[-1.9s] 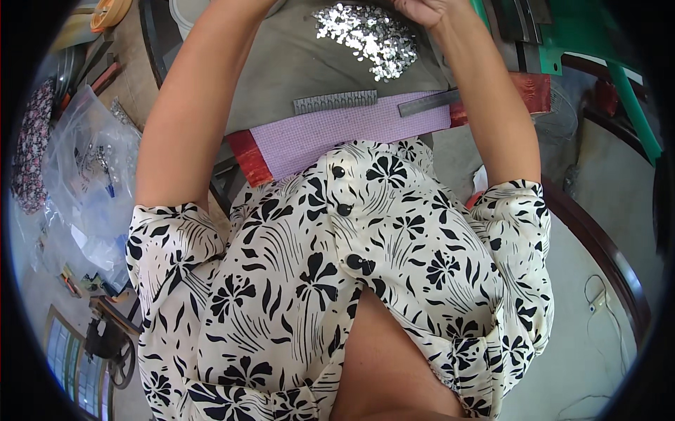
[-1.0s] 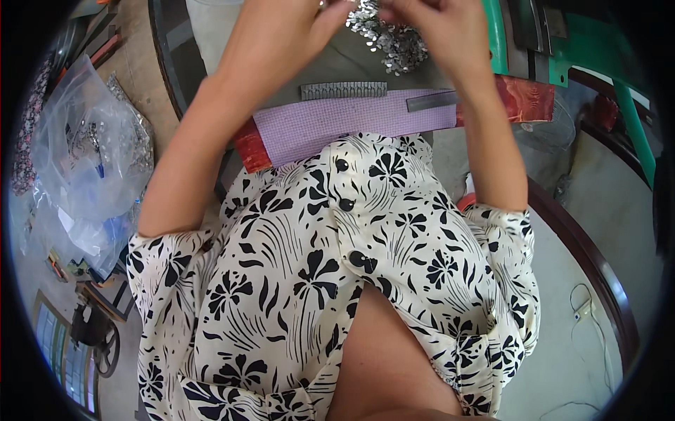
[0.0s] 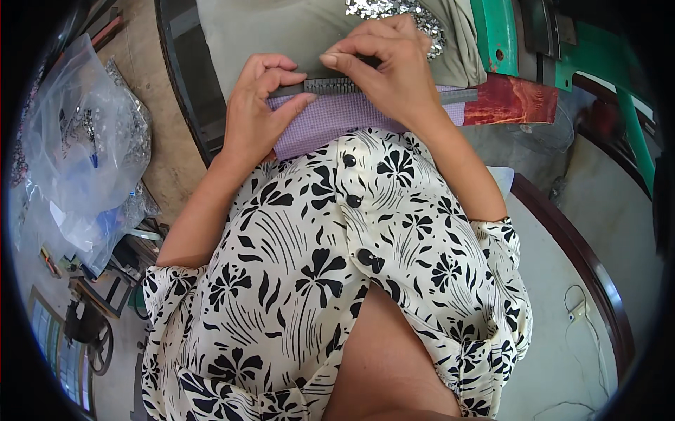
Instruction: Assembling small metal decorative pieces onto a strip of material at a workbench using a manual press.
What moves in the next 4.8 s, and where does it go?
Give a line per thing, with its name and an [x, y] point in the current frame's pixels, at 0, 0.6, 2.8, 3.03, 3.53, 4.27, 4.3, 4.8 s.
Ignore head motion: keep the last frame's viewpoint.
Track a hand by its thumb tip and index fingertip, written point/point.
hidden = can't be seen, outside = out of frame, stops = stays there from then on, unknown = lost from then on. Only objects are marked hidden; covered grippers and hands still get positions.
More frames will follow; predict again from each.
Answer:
right hand: [328, 63]/[333, 55] [311, 82]/[314, 69] [332, 79]/[336, 69] [327, 79]/[333, 67] [357, 77]/[356, 68] [325, 72]/[327, 59] [330, 69]/[331, 56] [361, 77]/[365, 64]

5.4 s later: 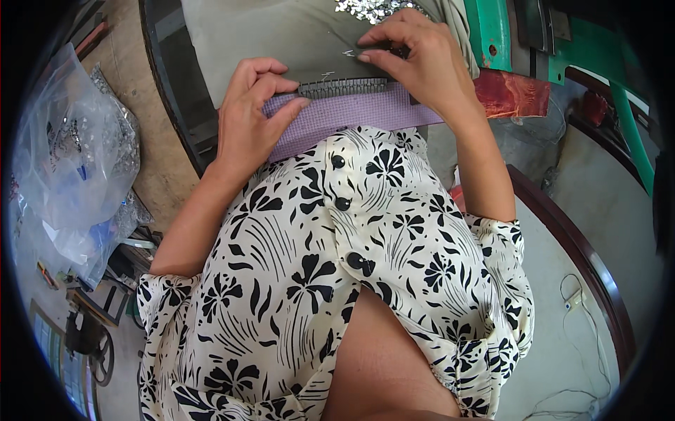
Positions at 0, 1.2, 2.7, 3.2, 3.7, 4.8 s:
slotted metal jig bar: [335, 88] [325, 83] stops
left hand: [299, 103]/[287, 87] [284, 98]/[277, 77] stops
right hand: [363, 57]/[367, 46] [377, 48]/[369, 38] [345, 75]/[354, 65] [351, 79]/[360, 65] [365, 77]/[369, 67] [352, 84]/[357, 76]

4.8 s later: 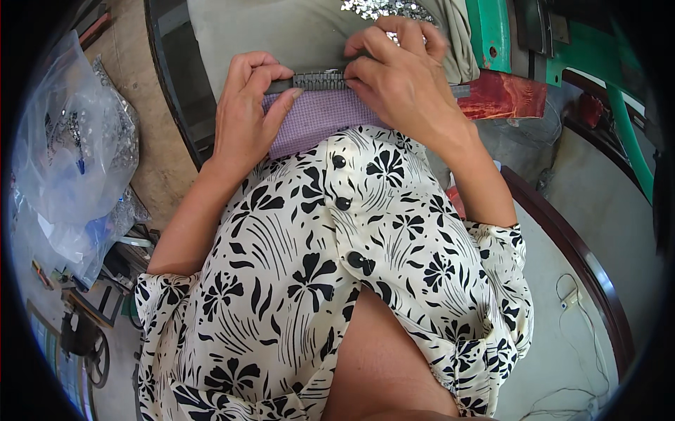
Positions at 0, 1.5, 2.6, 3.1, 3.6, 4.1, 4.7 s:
slotted metal jig bar: [325, 80] [331, 81] [333, 90] [338, 87] [344, 83] stops
left hand: [291, 94]/[283, 73] [291, 94]/[284, 74] [298, 109]/[288, 89] [298, 104]/[291, 84] [304, 62]/[303, 47] [339, 52]/[339, 41] [331, 70]/[326, 59]
right hand: [354, 83]/[359, 75] [380, 44]/[375, 39] [345, 68]/[345, 59] [350, 48]/[357, 46] [403, 48]/[394, 41] [381, 73]/[383, 68] [389, 68]/[394, 62]

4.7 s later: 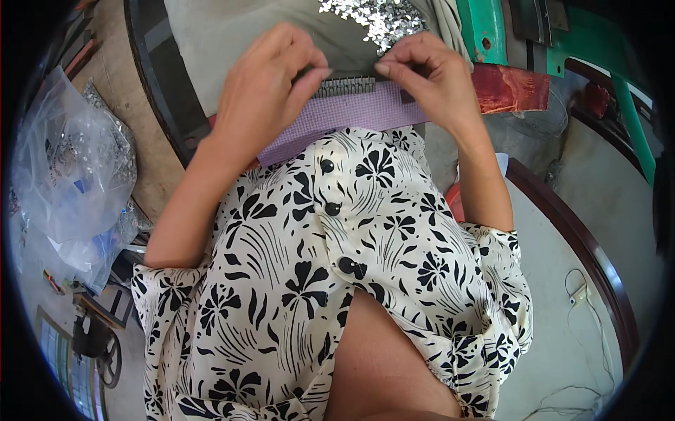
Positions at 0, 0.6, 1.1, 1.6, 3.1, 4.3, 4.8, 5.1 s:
slotted metal jig bar: [335, 87] [353, 85] [334, 86] [338, 85] [303, 96] [292, 93] [299, 90] [300, 92]
flat metal cover strip: [407, 97] [407, 97] [431, 90] [428, 89] [419, 87] [303, 99] [309, 97] [309, 98]
left hand: [318, 74]/[312, 63] [339, 94]/[334, 88] [321, 107]/[316, 79] [325, 98]/[335, 87] [255, 109]/[251, 99] [264, 106]/[253, 111] stops
right hand: [380, 67]/[386, 60] outside [457, 103]/[457, 85] [456, 101]/[464, 78] [435, 102]/[436, 84] [334, 106]/[326, 83] [350, 91]/[350, 71] [350, 97]/[351, 77]

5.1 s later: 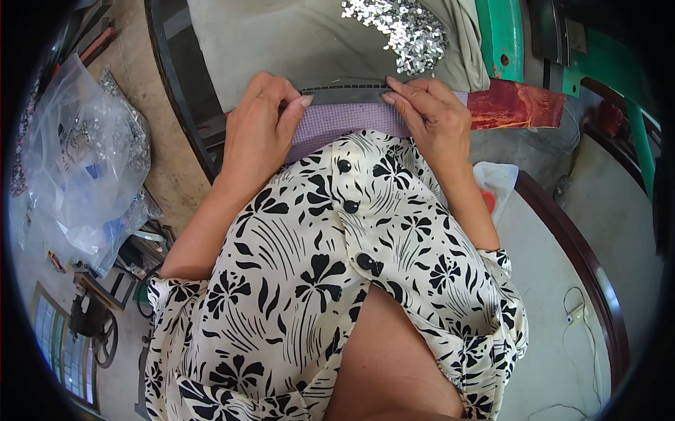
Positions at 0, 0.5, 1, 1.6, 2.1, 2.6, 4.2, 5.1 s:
slotted metal jig bar: [341, 88] [345, 114] [493, 87] [580, 91] [572, 94] [576, 64] [564, 54] [557, 36]
flat metal cover strip: [346, 96] [348, 108] [511, 93] [594, 106] [586, 107] [591, 77] [578, 65] [574, 38]
green press handwheel: [642, 142] [642, 142] [642, 142] [642, 142] [642, 142] [642, 142] [642, 142] [647, 257]
left hand: [302, 101]/[288, 100] [300, 120]/[306, 103] [420, 46]/[443, 34] [533, 14]/[547, 19] [516, 27]/[524, 25] outside/[558, 26] [512, 47]/[547, 46] [493, 46]/outside
right hand: [388, 99]/[391, 80] [388, 114]/[388, 95] [494, 111]/[509, 101] [539, 103]/[553, 104] [528, 97]/[542, 96] [529, 65]/[545, 66] [553, 29]/[548, 19] [646, 267]/[648, 213]

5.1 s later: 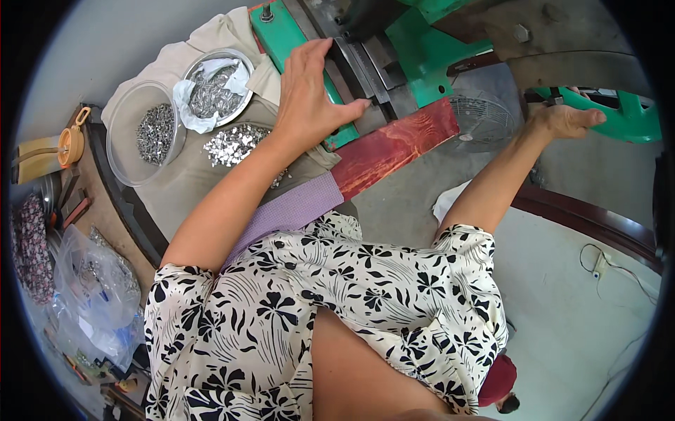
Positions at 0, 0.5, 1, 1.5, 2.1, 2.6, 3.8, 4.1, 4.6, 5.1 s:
slotted metal jig bar: [363, 72] [363, 72] [363, 72] [363, 72] [363, 72] [363, 72] [224, 94] [216, 109] [204, 135] [276, 210]
flat metal cover strip: [368, 71] [368, 71] [368, 71] [368, 71] [368, 71] [368, 71] [223, 89] [255, 117] [303, 159] [349, 164]
green press handwheel: [606, 119] [600, 116] [596, 115] [598, 111] [581, 100] [510, 97] stops
left hand: [356, 104]/[330, 40] [351, 83]/[325, 31] [352, 73]/[329, 23] [354, 74]/[330, 21] [354, 110]/[329, 55] [354, 115]/[332, 53] [171, 106]/[178, 95] [148, 118]/[148, 91] [182, 158]/[201, 138] [253, 215]/[244, 212]

